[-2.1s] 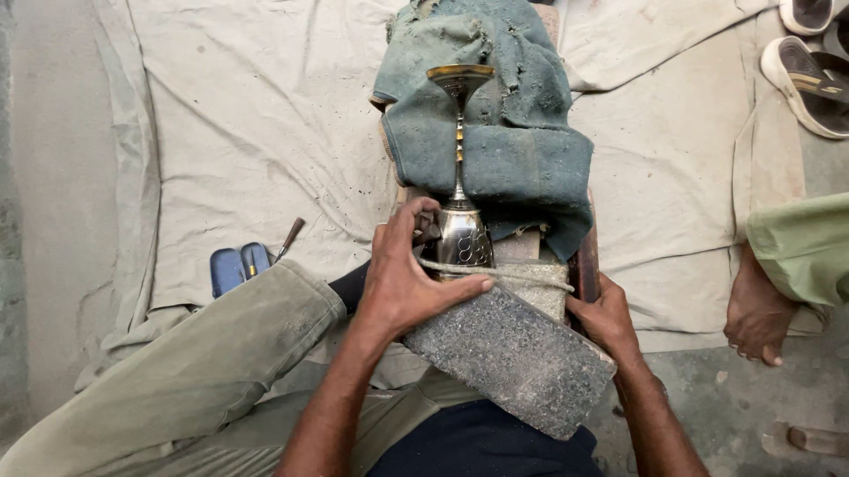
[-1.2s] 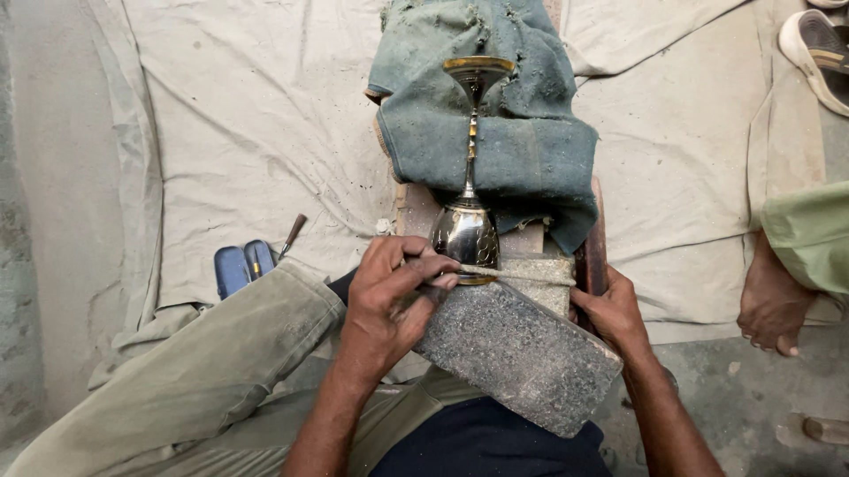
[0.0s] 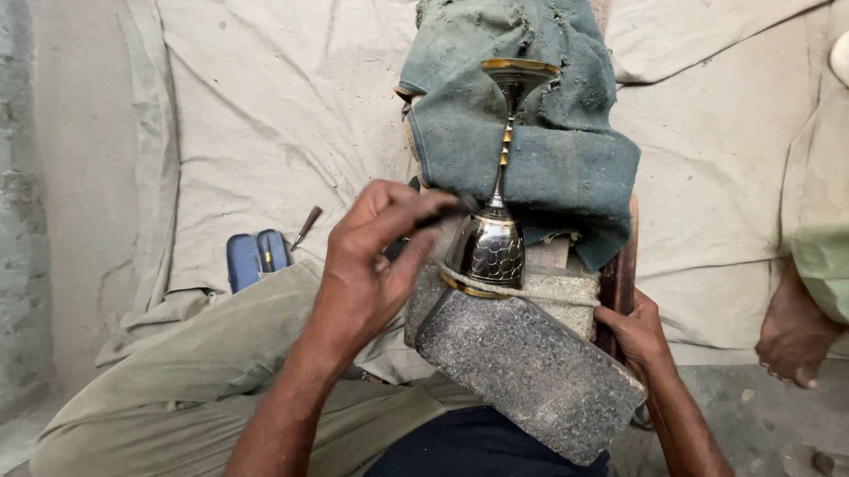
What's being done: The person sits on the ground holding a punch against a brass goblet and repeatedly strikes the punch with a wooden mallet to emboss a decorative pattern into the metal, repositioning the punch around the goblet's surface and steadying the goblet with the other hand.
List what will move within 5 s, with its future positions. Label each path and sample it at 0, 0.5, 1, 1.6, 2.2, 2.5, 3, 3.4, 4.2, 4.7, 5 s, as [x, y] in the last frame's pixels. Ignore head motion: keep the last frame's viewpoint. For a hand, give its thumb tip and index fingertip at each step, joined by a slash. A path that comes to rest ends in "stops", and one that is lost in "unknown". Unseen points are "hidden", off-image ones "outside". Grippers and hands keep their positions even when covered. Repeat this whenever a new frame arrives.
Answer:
dark metal punch: [440, 215] [526, 184] [550, 186] [562, 188] [549, 186] [532, 186] [521, 184] [509, 192] [498, 206] [490, 220] [483, 232]
wooden mallet stick: [620, 272] [760, 205] [762, 139] [780, 124] [811, 109] [687, 142] [661, 86] [623, 102] [603, 100] [628, 97] [612, 175]
left hand: [436, 237]/[444, 204] [519, 223]/[527, 170] [538, 224]/[556, 166] [540, 230]/[564, 176] [534, 233]/[551, 170] [525, 229]/[530, 170] [516, 233]/[516, 175] [513, 233]/[503, 177] [506, 246]/[492, 190] [506, 253]/[480, 210] [499, 254]/[475, 220]
right hand: [589, 305]/[590, 291] [687, 295]/[710, 221] [690, 248]/[700, 219] [696, 240]/[710, 197] [747, 229]/[756, 184] [739, 214]/[728, 171] [712, 178]/[711, 138] [755, 188]/[736, 134] [703, 167]/[684, 126] [710, 176]/[683, 127] [726, 224]/[709, 173]

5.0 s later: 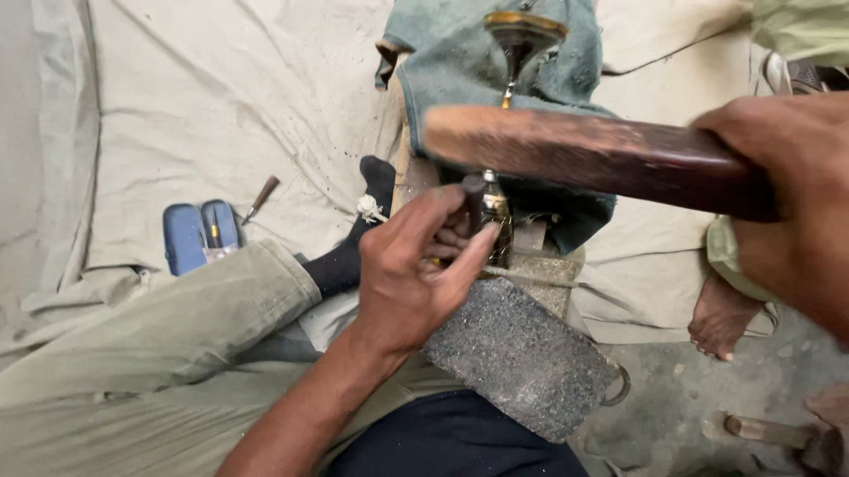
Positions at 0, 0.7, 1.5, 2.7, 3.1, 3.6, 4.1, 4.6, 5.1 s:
engraved brass goblet: [491, 183] [487, 184] [472, 153] stops
dark metal punch: [474, 205] [454, 180] [432, 151] [473, 144] [496, 146] [511, 156] [532, 176] [543, 186] [556, 214]
wooden mallet stick: [597, 156] [552, 178] [670, 91] [528, 58] [585, 79] [704, 14] [689, 146] [762, 128] [774, 172]
left hand: [489, 229]/[467, 192] [412, 255]/[429, 221] [458, 185]/[447, 150] [493, 185]/[471, 144] [506, 198]/[489, 143] [511, 208]/[500, 138] [517, 219]/[520, 158] [528, 233]/[541, 175] [526, 249]/[550, 197]
right hand: [700, 209]/[689, 159] [559, 285]/[529, 210] [628, 212]/[640, 175] [661, 73]/[619, 22] [695, 111]/[677, 71] [716, 150]/[701, 97] [746, 195]/[755, 173] [733, 224]/[745, 209] [699, 246]/[717, 267]

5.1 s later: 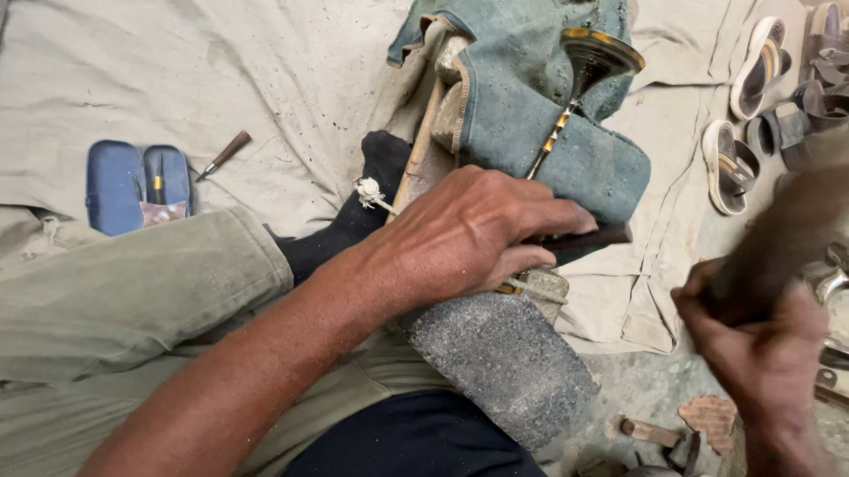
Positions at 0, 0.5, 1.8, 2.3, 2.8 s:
dark metal punch: [586, 240] [599, 250] [492, 138] [468, 235] [459, 243]
wooden mallet stick: [783, 238] [691, 278] [633, 293] [558, 303] [558, 303]
left hand: [548, 268]/[583, 222] [564, 275]/[616, 237] [498, 173]/[529, 113] [458, 266]/[462, 233] [465, 271]/[468, 232]
right hand: [686, 286]/[696, 306] [608, 315]/[628, 302] [565, 321]/[586, 301] [583, 284]/[590, 264] [567, 268]/[550, 271]

